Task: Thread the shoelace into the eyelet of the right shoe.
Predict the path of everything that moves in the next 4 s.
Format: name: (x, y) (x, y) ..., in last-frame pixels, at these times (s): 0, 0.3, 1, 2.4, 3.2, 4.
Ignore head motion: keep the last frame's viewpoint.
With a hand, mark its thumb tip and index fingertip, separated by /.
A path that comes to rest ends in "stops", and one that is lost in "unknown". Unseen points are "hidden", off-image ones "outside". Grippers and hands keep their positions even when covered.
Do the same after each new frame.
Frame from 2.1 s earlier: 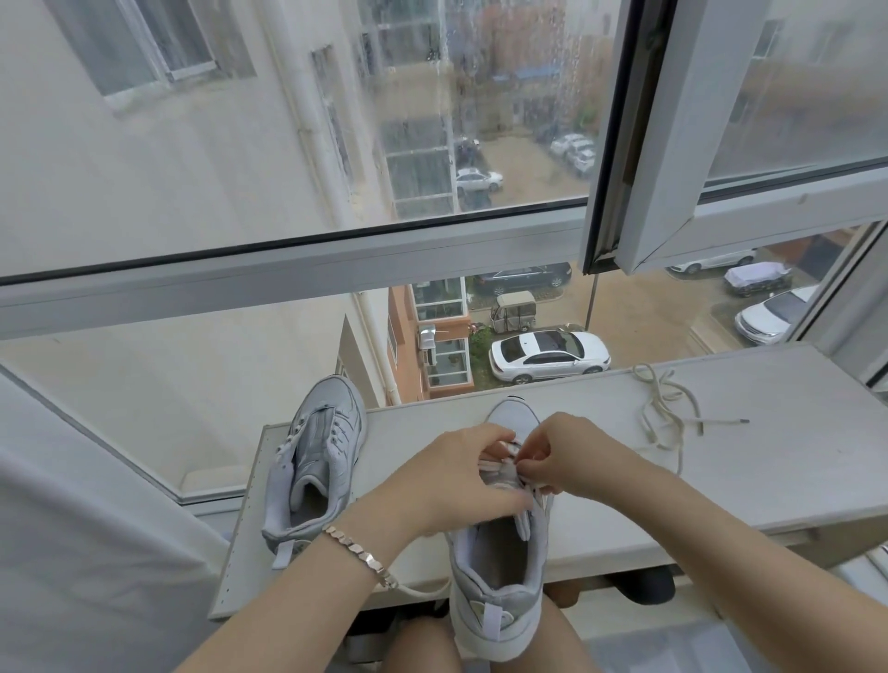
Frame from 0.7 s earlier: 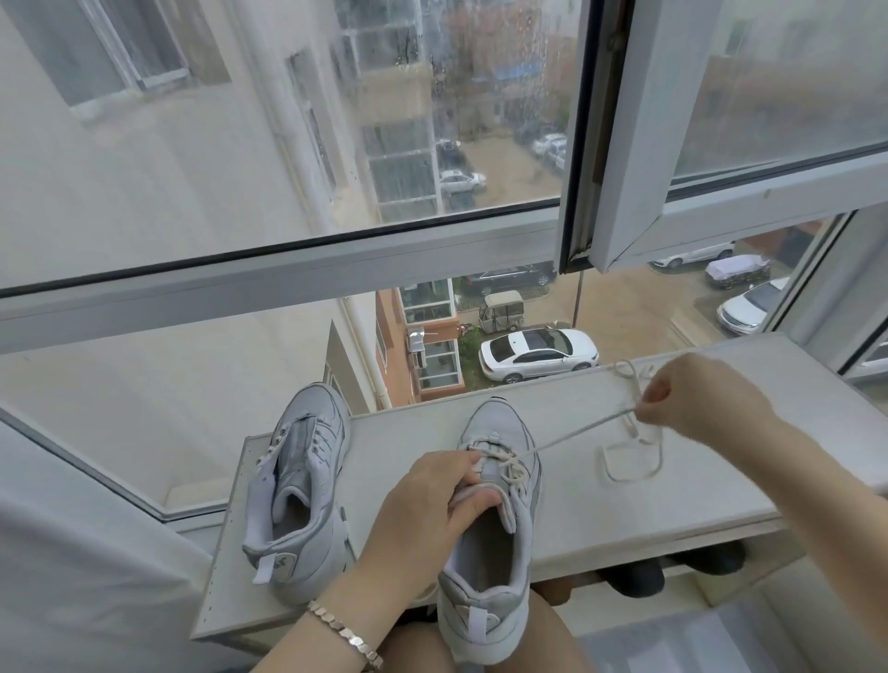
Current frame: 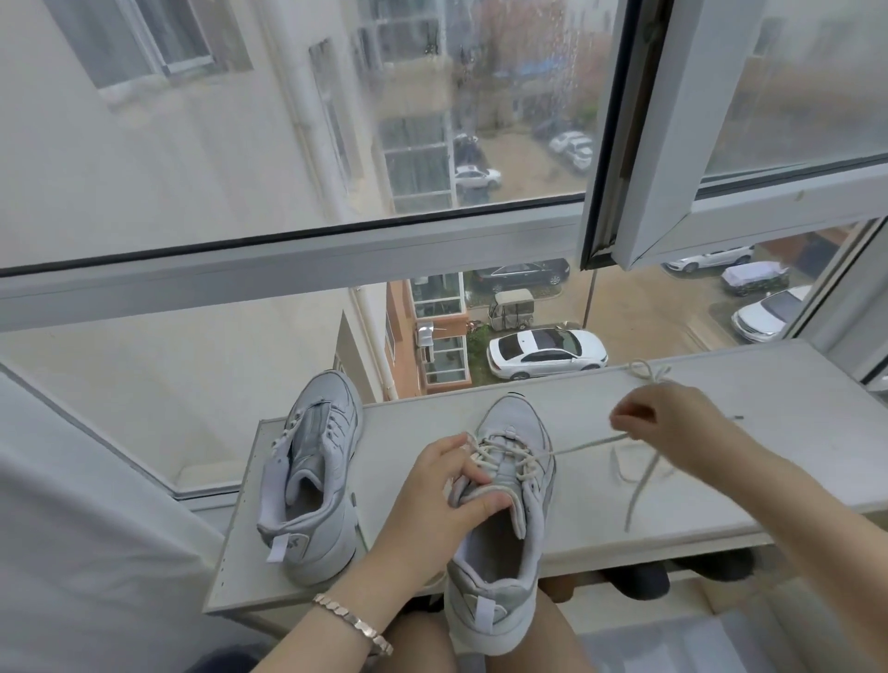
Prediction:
cream shoelace: (544, 455) (532, 462) (484, 452) (470, 433) (487, 431) (489, 442)
left hand: (506, 498)/(490, 489) (469, 452)/(467, 447) (403, 392)/(427, 412) (449, 317)/(460, 328) (475, 478)/(473, 504) (482, 464)/(485, 468)
right hand: (618, 416)/(620, 423) (633, 445)/(628, 438) (525, 446)/(541, 459) (446, 406)/(457, 428) (481, 432)/(479, 438) (473, 439)/(480, 432)

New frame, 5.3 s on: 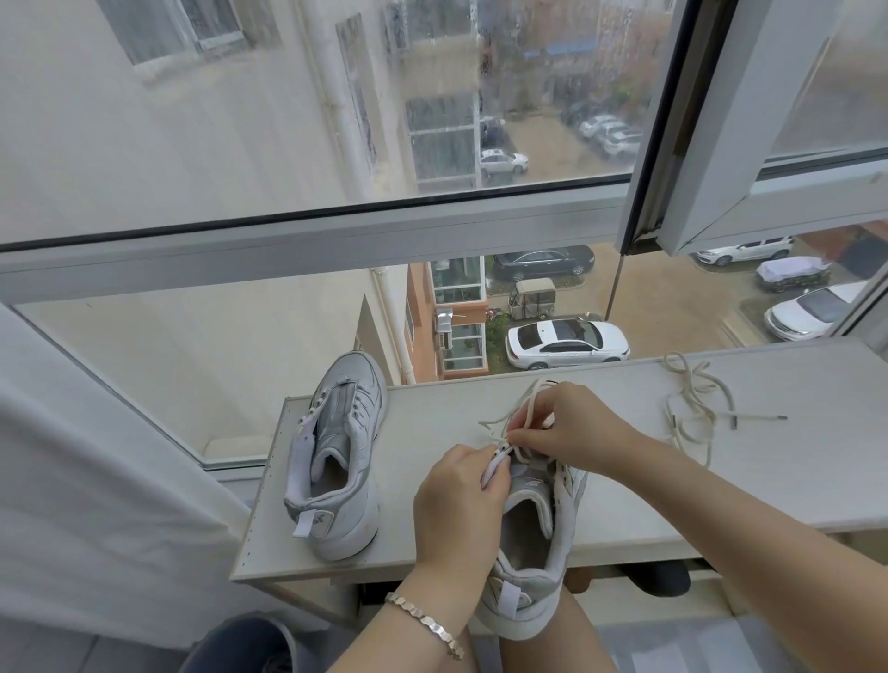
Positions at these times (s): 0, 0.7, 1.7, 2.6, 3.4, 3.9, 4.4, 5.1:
cream shoelace: (519, 427) (519, 427) (510, 432) (518, 425) (509, 430) (513, 426) (498, 448) (485, 445)
left hand: (506, 450)/(506, 454) (504, 453)/(505, 455) (508, 451)/(508, 446) (509, 456)/(509, 444) (500, 471)/(496, 457) (502, 462)/(491, 472) (501, 465)/(496, 477) (504, 464)/(498, 458)
right hand: (506, 432)/(507, 437) (517, 425)/(501, 428) (521, 427)/(506, 429) (514, 429)/(502, 438) (510, 436)/(502, 430) (510, 430)/(537, 402) (498, 445)/(484, 445) (506, 448)/(492, 453)

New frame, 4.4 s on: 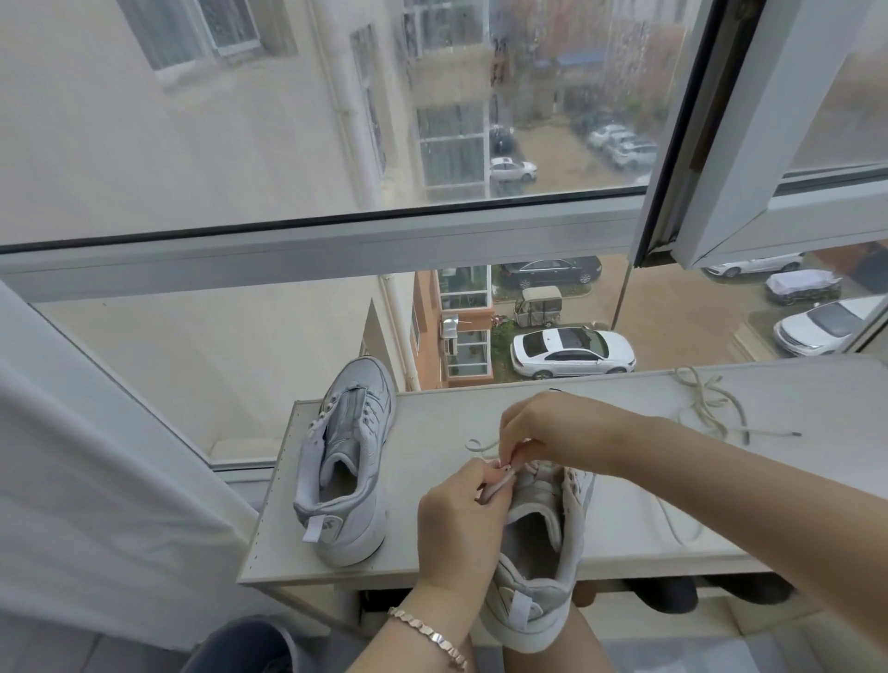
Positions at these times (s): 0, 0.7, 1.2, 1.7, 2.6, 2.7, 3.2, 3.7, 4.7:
white sneaker: (536, 522) (534, 523) (537, 524) (540, 527) (523, 506) (521, 505) (521, 506) (524, 504) (531, 501)
cream shoelace: (508, 458) (494, 454) (502, 454) (498, 453) (498, 431) (495, 427) (503, 442) (521, 436) (572, 456)
left hand: (510, 475)/(505, 487) (514, 474)/(508, 468) (514, 472)/(514, 463) (518, 467)/(518, 471) (492, 455)/(492, 463) (496, 455)/(495, 463) (486, 464)/(492, 470) (490, 456)/(493, 455) (509, 466)/(506, 471)
right hand: (507, 454)/(493, 454) (515, 457)/(501, 462) (516, 456)/(489, 454) (529, 457)/(514, 465) (494, 440)/(507, 435) (489, 436)/(496, 441) (498, 457)/(539, 526) (551, 415)/(563, 422) (671, 377)/(683, 390)

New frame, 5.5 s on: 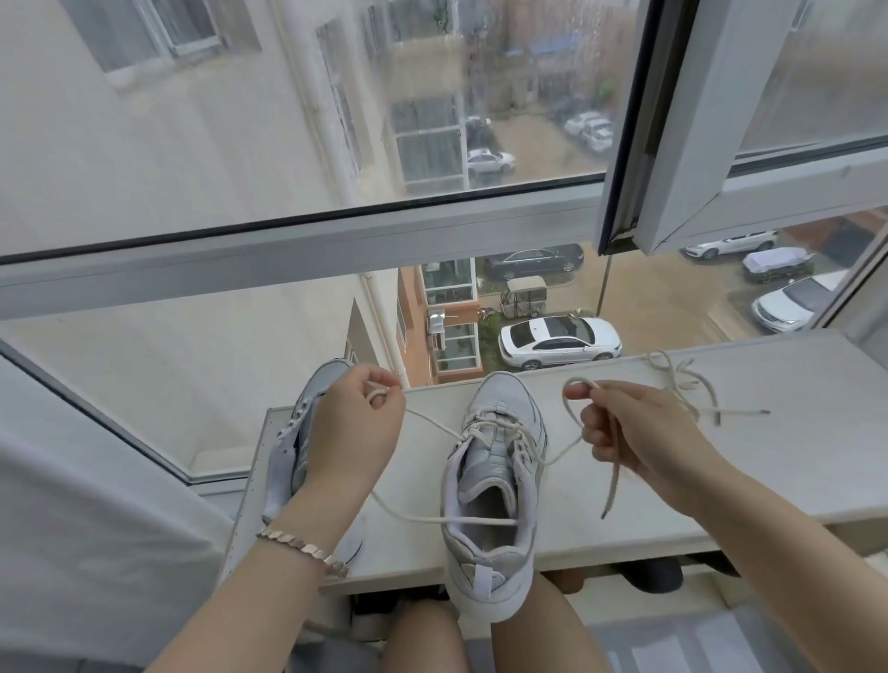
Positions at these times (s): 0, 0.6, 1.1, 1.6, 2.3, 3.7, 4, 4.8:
white sneaker: (494, 493) (494, 493) (494, 493) (506, 482) stops
cream shoelace: (511, 434) (516, 429) (545, 422) (525, 434) (531, 439) (522, 437) (520, 435) (519, 429)
left hand: (390, 386)/(400, 386) (574, 458)/(584, 452) (552, 424)/(565, 466) (556, 449)/(516, 435) (536, 465)/(530, 460) stops
right hand: (587, 394)/(559, 397) (599, 336)/(586, 335) (604, 327)/(586, 329) (556, 394)/(550, 404) (539, 427)/(539, 415) (515, 435)/(521, 443) (520, 438)/(516, 441) (528, 436)/(528, 429)

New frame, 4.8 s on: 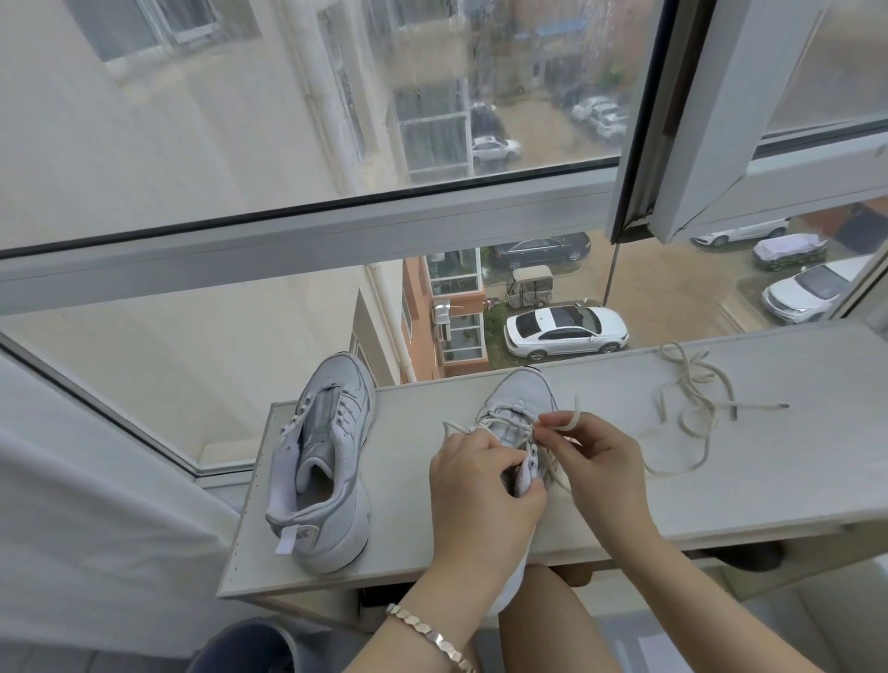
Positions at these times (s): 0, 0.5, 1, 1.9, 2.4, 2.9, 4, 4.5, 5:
white sneaker: (516, 480) (513, 481) (509, 481) (509, 483) (503, 483) (501, 472) (482, 495) stops
cream shoelace: (527, 426) (526, 427) (521, 427) (514, 427) (521, 432) (534, 443) (505, 427) (499, 422) (477, 422)
left hand: (541, 461)/(539, 460) (540, 458)/(540, 457) (537, 453)/(537, 451) (540, 455)/(539, 458) (533, 444)/(531, 471) (519, 447)/(512, 480) (456, 428)/(446, 392) (466, 435)/(458, 441) (426, 391)/(439, 373)
right hand: (537, 434)/(537, 427) (535, 429)/(533, 426) (531, 442)/(528, 435) (540, 469)/(531, 461) (534, 443)/(535, 442) (599, 427)/(592, 410) (517, 443)/(550, 482) (531, 295)/(503, 322) (480, 335)/(465, 376)

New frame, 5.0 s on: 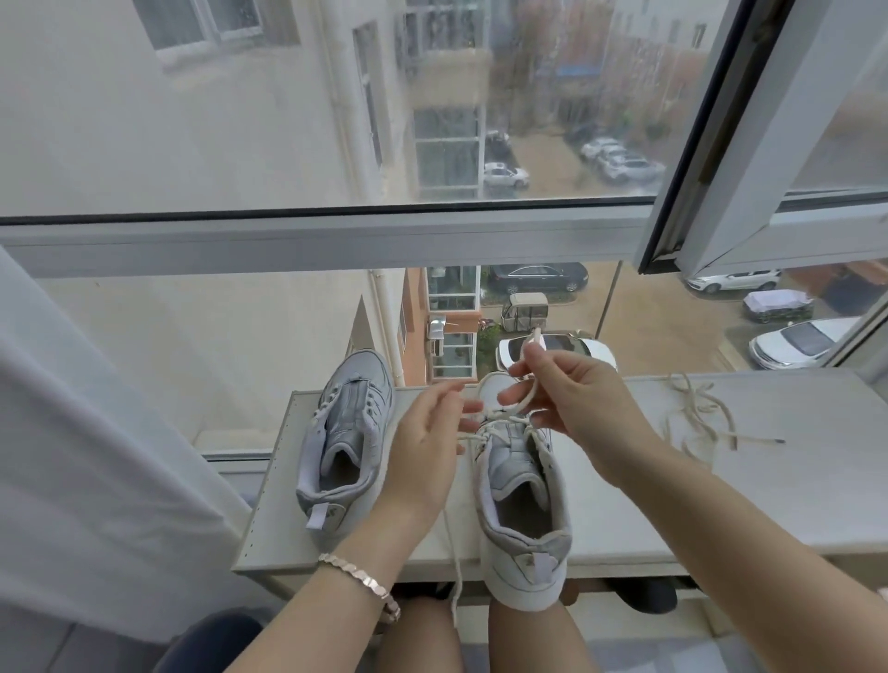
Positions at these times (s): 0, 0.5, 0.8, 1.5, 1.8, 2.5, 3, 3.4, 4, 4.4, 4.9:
cream shoelace: (513, 419) (495, 402) (478, 447) (501, 418) (507, 423) (504, 419) (499, 423) (492, 422) (470, 466) (477, 460) (497, 423)
left hand: (462, 388)/(476, 372) (491, 410)/(506, 422) (509, 419)/(515, 435) (484, 453)/(486, 447) (482, 451)/(484, 449) (483, 448)/(482, 446) (483, 447)/(480, 439) (479, 449)/(475, 444) (488, 455)/(488, 451) (486, 449)/(486, 462) (489, 453)/(491, 450)
right hand: (521, 340)/(505, 376) (537, 331)/(517, 362) (482, 407)/(475, 419) (504, 415)/(505, 413) (496, 440)/(500, 426) (485, 437)/(493, 426) (479, 433)/(472, 429) (483, 431)/(472, 424) (475, 445)/(467, 447) (483, 432)/(475, 444) (489, 310)/(478, 315)

